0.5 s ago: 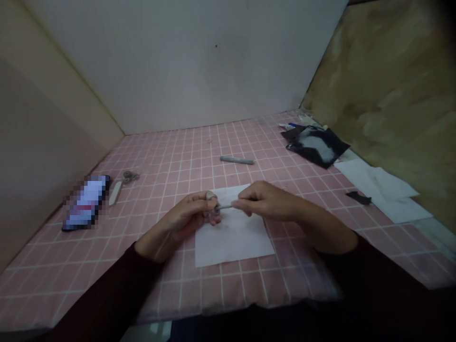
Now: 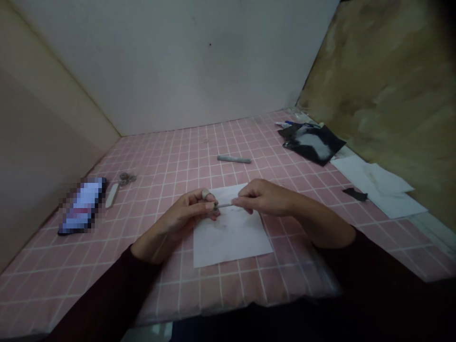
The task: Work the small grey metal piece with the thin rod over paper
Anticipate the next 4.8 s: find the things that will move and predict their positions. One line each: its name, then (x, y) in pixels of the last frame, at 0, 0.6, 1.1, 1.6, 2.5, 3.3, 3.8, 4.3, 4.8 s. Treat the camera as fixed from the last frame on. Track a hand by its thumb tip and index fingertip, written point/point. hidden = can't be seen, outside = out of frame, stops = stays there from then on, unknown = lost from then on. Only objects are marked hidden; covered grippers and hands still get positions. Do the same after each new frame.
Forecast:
left hand: (217, 207)/(216, 204) (217, 209)/(212, 199) (217, 204)/(213, 198) (217, 205)/(216, 205) (219, 208)/(216, 213) (217, 207)/(216, 209) (218, 206)/(215, 212) (219, 206)/(220, 209) (218, 208)/(218, 214)

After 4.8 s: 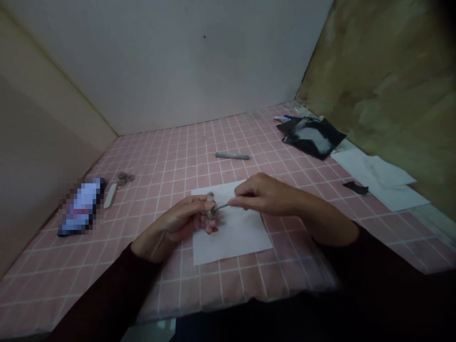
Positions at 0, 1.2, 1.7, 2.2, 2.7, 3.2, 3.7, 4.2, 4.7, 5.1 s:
small grey metal piece: (213, 211) (217, 206) (216, 200) (217, 201) (216, 199) (216, 205) (215, 208) (214, 209) (218, 208) (218, 206)
thin metal rod (file): (222, 206) (221, 204) (228, 199) (221, 200) (224, 196) (223, 202) (222, 204) (224, 204) (221, 207) (224, 204)
left hand: (216, 205)/(216, 212) (215, 206)/(214, 200) (216, 204)/(212, 196) (217, 205)/(211, 196) (216, 201)/(212, 194) (216, 202)/(218, 201) (216, 202)/(217, 209) (216, 204)/(216, 209) (217, 208)/(217, 204) (217, 208)/(214, 201)
right hand: (229, 205)/(252, 209) (231, 201)/(250, 211) (231, 198)/(251, 210) (229, 198)/(249, 211) (231, 194)/(252, 203) (230, 200)/(251, 207) stops

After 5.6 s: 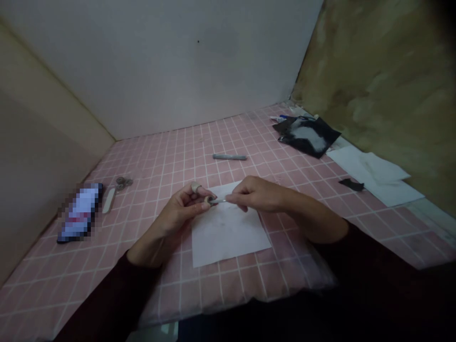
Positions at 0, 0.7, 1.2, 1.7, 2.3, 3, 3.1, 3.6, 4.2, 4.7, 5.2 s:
small grey metal piece: (212, 201) (212, 207) (212, 208) (212, 211) (212, 202) (214, 201) (211, 200) (212, 203) stops
thin metal rod (file): (219, 201) (216, 205) (224, 202) (216, 209) (216, 202) (208, 201) (221, 197) (216, 200) (220, 202) (221, 204) (216, 201)
left hand: (210, 206)/(206, 196) (212, 204)/(213, 203) (213, 204)/(213, 209) (213, 207)/(213, 209) (213, 206)/(211, 194) (214, 204)/(210, 194) (214, 204)/(210, 194) (212, 202)/(212, 199) (211, 204)/(214, 205) (213, 208)/(214, 202) (211, 205)/(213, 201)

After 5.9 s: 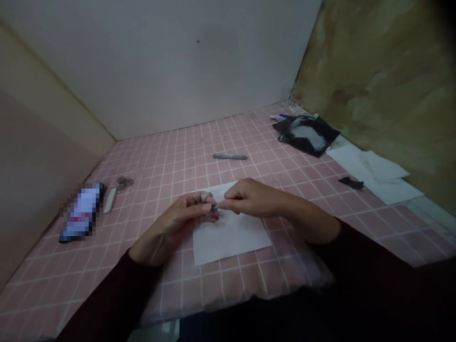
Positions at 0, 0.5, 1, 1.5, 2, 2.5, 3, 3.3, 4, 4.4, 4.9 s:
small grey metal piece: (214, 208) (213, 202) (212, 200) (213, 202) (216, 202) (215, 205) (215, 205) (213, 200) (212, 199) (213, 204) (212, 203)
thin metal rod (file): (217, 206) (224, 198) (221, 198) (220, 197) (223, 200) (214, 202) (223, 201) (224, 198) (219, 198) (211, 202) (221, 200)
left hand: (213, 207)/(215, 204) (213, 205)/(210, 197) (211, 199)/(208, 195) (212, 200)/(215, 196) (217, 207)/(214, 196) (215, 208)/(212, 197) (216, 210)/(212, 199) (214, 208)/(209, 197) (214, 205)/(210, 196) (212, 205)/(211, 197) (211, 204)/(215, 202)

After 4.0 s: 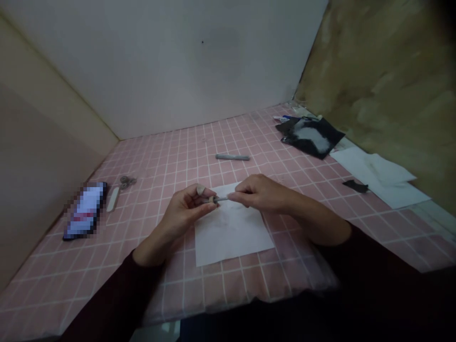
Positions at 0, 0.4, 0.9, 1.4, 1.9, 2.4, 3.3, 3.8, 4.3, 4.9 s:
left hand: (217, 206)/(212, 197) (215, 206)/(214, 198) (214, 205)/(218, 203) (217, 209)/(217, 201) (216, 206)/(211, 195) (216, 208)/(213, 198) (214, 204)/(211, 195) (214, 205)/(212, 198) (213, 203)/(209, 194) (212, 200)/(205, 190)

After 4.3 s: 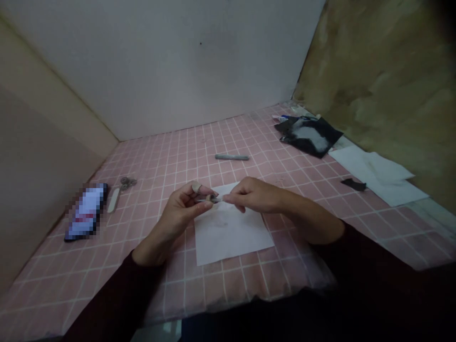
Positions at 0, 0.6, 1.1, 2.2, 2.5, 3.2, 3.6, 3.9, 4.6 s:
thin metal rod (file): (217, 200) (222, 197) (222, 198) (224, 197) (225, 196) (223, 195) (216, 198) (217, 198) (214, 200)

